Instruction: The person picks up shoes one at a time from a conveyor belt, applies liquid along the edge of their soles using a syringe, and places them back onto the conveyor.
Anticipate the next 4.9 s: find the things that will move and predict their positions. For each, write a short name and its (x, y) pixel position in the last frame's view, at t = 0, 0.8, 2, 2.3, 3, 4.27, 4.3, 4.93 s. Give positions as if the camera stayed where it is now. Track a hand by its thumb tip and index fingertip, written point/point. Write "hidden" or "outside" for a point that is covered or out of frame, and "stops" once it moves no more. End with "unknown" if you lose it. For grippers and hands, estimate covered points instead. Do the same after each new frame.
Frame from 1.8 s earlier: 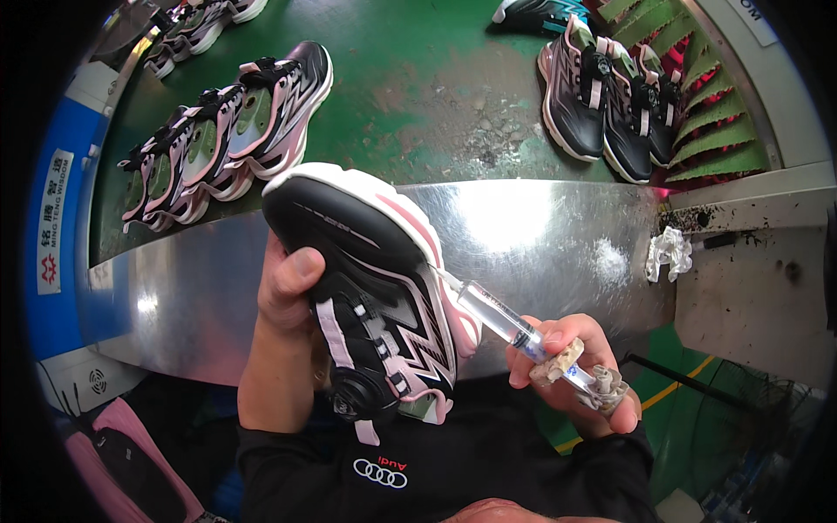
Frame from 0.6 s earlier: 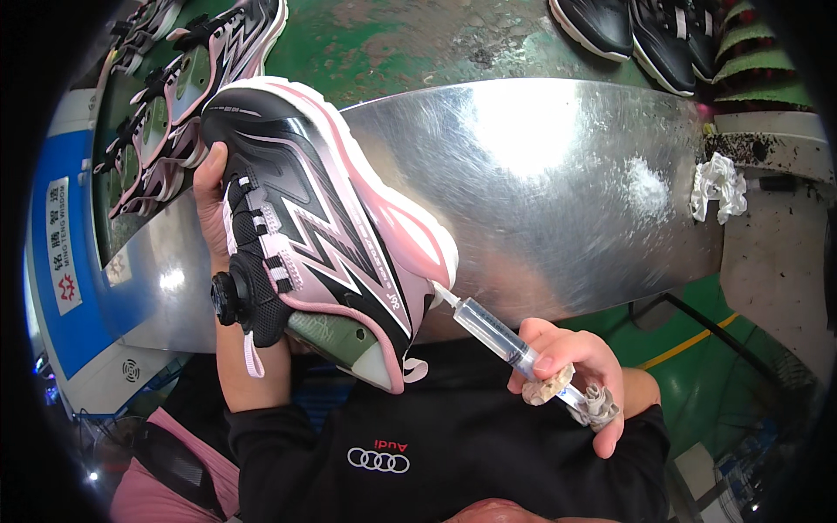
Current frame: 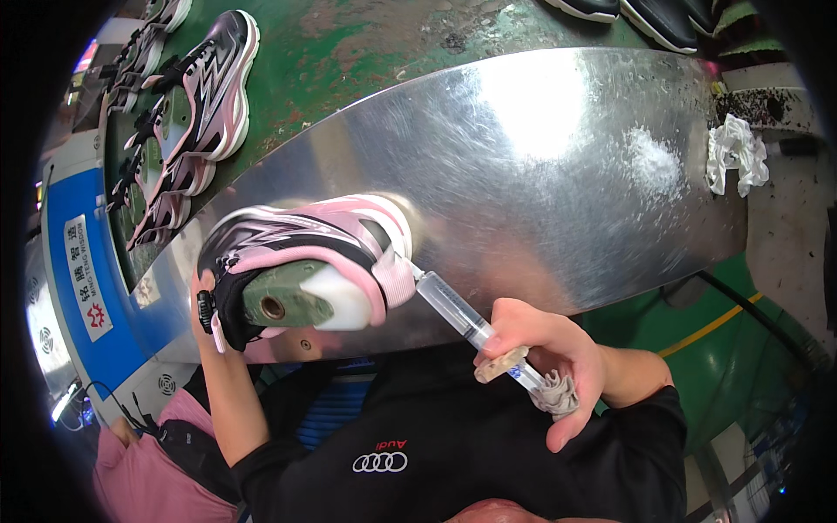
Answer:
clear syringe with taped plunger: (481, 335) (455, 363) (600, 445) (584, 437) (567, 395) (677, 260) (664, 271) (506, 172)
black and pink sneaker: (307, 268) (337, 294) (402, 273) (406, 263) (386, 237) (317, 188) (315, 187) (344, 238)
left hand: (205, 274)/(220, 248) (336, 412)/(342, 338) (496, 341)/(505, 225) (497, 312)/(507, 261) (495, 311)/(536, 253) (198, 184)/(224, 144) (200, 177)/(227, 137) (216, 184)/(242, 161)
right hand: (544, 453)/(479, 341) (506, 482)/(454, 382) outside/(583, 489) (536, 520)/(557, 474) (526, 447)/(534, 423) (647, 373)/(671, 238) (638, 387)/(665, 245) (471, 269)/(497, 118)

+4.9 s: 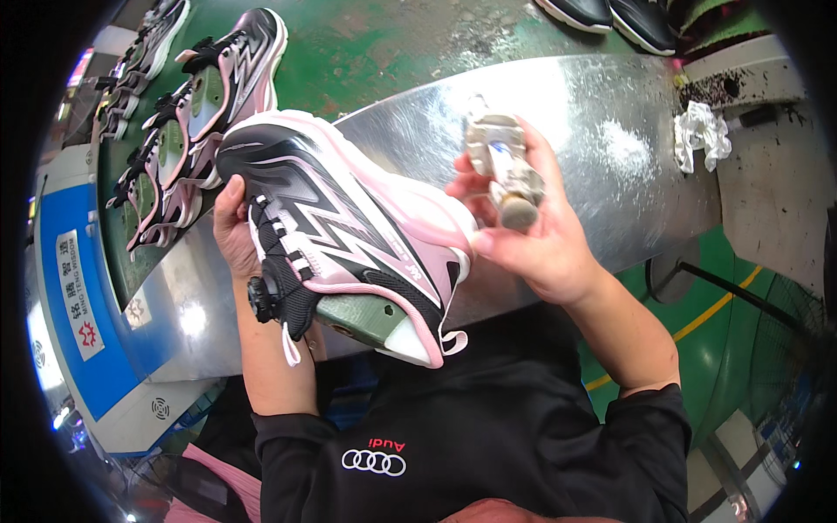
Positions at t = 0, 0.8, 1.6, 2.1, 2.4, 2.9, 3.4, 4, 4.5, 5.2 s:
clear syringe with taped plunger: (497, 154) (449, 155) (574, 151) (657, 224) (668, 244) (645, 281) (562, 316) (545, 322) (541, 334) (730, 296)
black and pink sneaker: (347, 235) (351, 242) (329, 258) (357, 253) (361, 245) (353, 235) (330, 224) (322, 225) (315, 236) (297, 248)
left hand: (227, 179)/(252, 160) (219, 176)/(255, 146) (215, 176)/(249, 147) (212, 194)/(241, 160) (207, 199)/(242, 159) (213, 203)/(241, 180) (212, 212)/(236, 198) (209, 216)/(236, 190) (206, 217)/(233, 192) (210, 204)/(239, 169)
right hand: (473, 237)/(487, 114) (433, 236)/(431, 117) (560, 249)/(554, 108) (636, 327)/(653, 208) (649, 354)/(665, 234) (683, 380)/(658, 275) (708, 366)/(590, 307) (689, 399)/(561, 320) (667, 432)/(555, 345) (721, 441)/(752, 327)

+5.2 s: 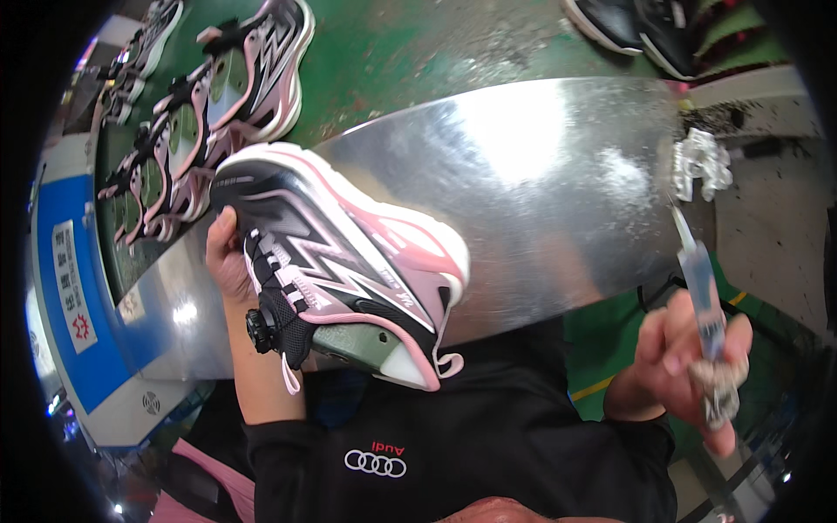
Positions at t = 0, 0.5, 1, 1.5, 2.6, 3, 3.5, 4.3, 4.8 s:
clear syringe with taped plunger: (708, 320) (593, 210) (583, 207) (576, 210) (583, 256) (623, 250) (648, 281) (527, 321) (504, 329)
black and pink sneaker: (340, 264) (425, 237) outside stops
black and pink sneaker: (262, 72) (262, 72) (262, 72) (269, 76) (303, 202) (306, 188) (380, 207) (436, 267) (435, 270)
left hand: (226, 205)/(257, 172) (319, 224)/(342, 194) (431, 55)/(443, 56) (266, 119)/(240, 98) (313, 286)/(253, 239) (274, 142)/(278, 120) (293, 153)/(320, 100) (359, 296)/(320, 190) (365, 310)/(319, 207)
right hand: (697, 442)/(725, 346) (546, 285)/(587, 195) (532, 291)/(576, 201) (525, 296)/(570, 217) (542, 331)/(580, 248) (589, 301)/(621, 213) (627, 345)/(643, 255) unknown

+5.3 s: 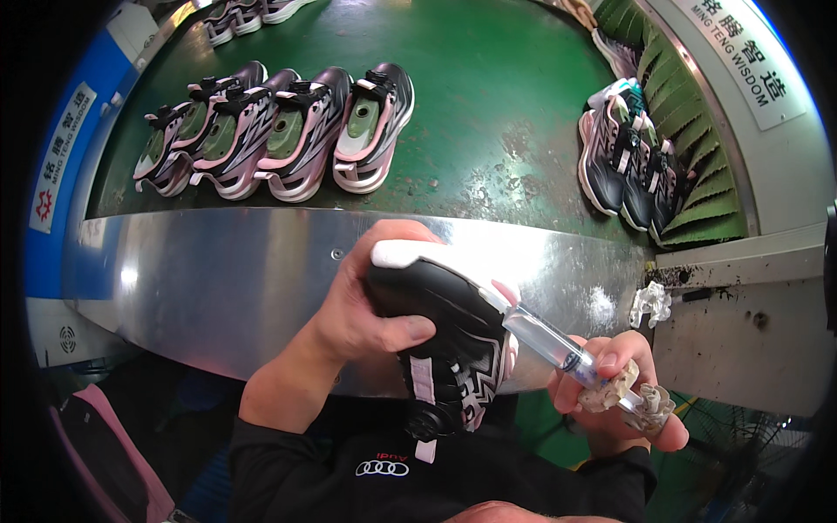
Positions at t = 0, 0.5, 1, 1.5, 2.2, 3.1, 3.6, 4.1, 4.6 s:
clear syringe with taped plunger: (578, 363) (558, 351) (545, 370) (539, 403) (533, 396) (500, 393) (512, 413) (567, 467) (587, 464)
black and pink sneaker: (447, 333) (442, 301) (464, 288) (476, 298) (492, 307) (416, 339) (449, 354) (454, 355) (470, 351)
left hand: (427, 334)/(430, 243) (395, 272)/(419, 216) (367, 236)/(395, 200) (344, 209)/(385, 197) (311, 207)/(344, 198) (261, 393)/(278, 353) (385, 447)/(386, 391) (454, 438)/(483, 386) (504, 399)/(512, 339)
right hand: (685, 448)/(597, 362) (652, 435)/(569, 349) (626, 447)/(553, 370) (614, 473)/(552, 406) (593, 466)/(544, 398) (531, 473)/(509, 395) (536, 496)/(519, 415) outside/(575, 476) outside/(590, 481)

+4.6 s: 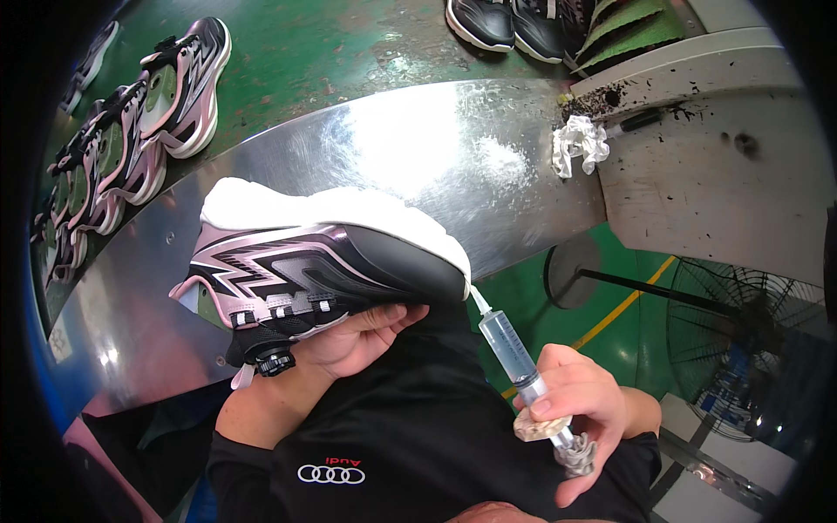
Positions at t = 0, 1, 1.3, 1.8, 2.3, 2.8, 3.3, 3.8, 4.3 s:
clear syringe with taped plunger: (528, 383) (479, 368) (474, 361) (465, 210) (438, 181) (440, 177) (480, 210) (530, 217) (540, 236)
black and pink sneaker: (320, 268) (320, 235) (316, 231) (375, 304) (427, 2) stops
black and pink sneaker: (183, 88) (183, 88) (183, 88) (183, 88) (183, 88) (183, 88) (204, 133) (276, 205) (267, 207)
left hand: (393, 313)/(387, 234) (386, 283)/(413, 239) (393, 279)/(416, 237) (246, 360)/(290, 323) (289, 70)/(309, 75) (240, 92)/(226, 66) (169, 168)/(157, 127) (210, 165)/(213, 151) (224, 157)/(231, 101)
right hand: (553, 505)/(529, 416) (452, 438)/(460, 392) (453, 424)/(457, 385) (423, 287)/(458, 210) (401, 262)/(440, 188) (398, 266)/(437, 193) (437, 283)/(474, 206) (520, 281)/(530, 206) (593, 332)/(539, 213)

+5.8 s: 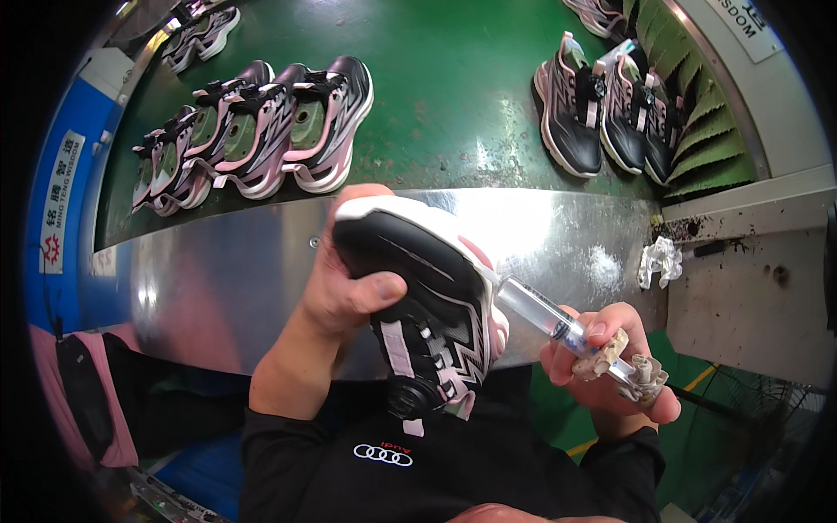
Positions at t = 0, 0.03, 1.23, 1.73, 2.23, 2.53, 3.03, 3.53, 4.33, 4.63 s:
clear syringe with taped plunger: (570, 333) (567, 331) (539, 389) (537, 389) (521, 370) (505, 371) (502, 382) (540, 429) (596, 443) (582, 440)
black and pink sneaker: (421, 303) (419, 296) (431, 286) (433, 291) (367, 308) (355, 318) (380, 330) (411, 335) (471, 329) (479, 323)
left hand: (398, 285)/(396, 200) (395, 280)/(396, 202) (325, 184)/(361, 174) (314, 181)/(349, 169) (252, 249)/(276, 240) (245, 319)/(262, 300) (340, 427)/(339, 371) (418, 437)/(449, 382) (517, 376)/(524, 310) (522, 366)/(538, 326)
right hand: (680, 423)/(587, 327) (677, 424)/(586, 327) (613, 461)/(550, 394) (597, 459)/(543, 394) (566, 450)/(527, 372) (533, 452)/(513, 375) (529, 470)/(511, 389) (579, 518)/(544, 440) outside/(593, 466) (554, 507)/(572, 456)

